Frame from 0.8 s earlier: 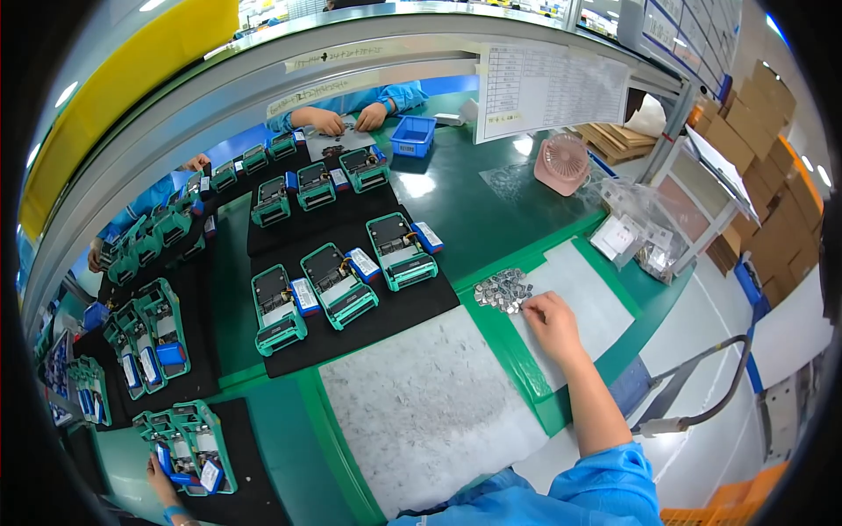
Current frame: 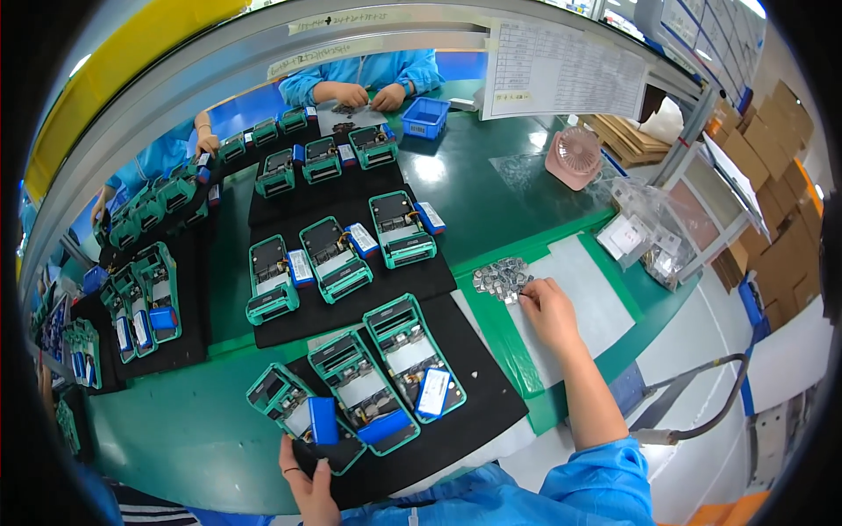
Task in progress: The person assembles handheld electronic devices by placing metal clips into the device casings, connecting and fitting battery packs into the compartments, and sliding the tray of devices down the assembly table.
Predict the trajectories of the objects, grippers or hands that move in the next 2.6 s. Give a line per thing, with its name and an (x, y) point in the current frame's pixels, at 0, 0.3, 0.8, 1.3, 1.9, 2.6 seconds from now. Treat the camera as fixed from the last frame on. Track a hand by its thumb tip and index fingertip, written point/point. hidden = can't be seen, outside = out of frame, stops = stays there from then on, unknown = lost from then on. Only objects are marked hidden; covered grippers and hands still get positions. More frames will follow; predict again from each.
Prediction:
black tray of green devices: (401, 398) (406, 400) (392, 414) stops
blue battery pack: (322, 419) (322, 419) (350, 413) (293, 423) (329, 448) (329, 448)
small metal clip: hidden (523, 304) (521, 299) (415, 368) hidden hidden
green handheld device casing: (299, 416) (299, 416) (299, 416) (299, 416) (287, 423) (284, 424)
left hand: (318, 457)/(289, 431) (306, 447)/(272, 416) (373, 429)/(337, 388) (273, 401)/(258, 371) (309, 381)/(300, 375) (307, 382)/(298, 375)
right hand: (524, 300)/(529, 298) (526, 306)/(528, 304) (534, 299)/(538, 302) (430, 369)/(423, 364) (359, 404)/(344, 402) (359, 406)/(345, 401)

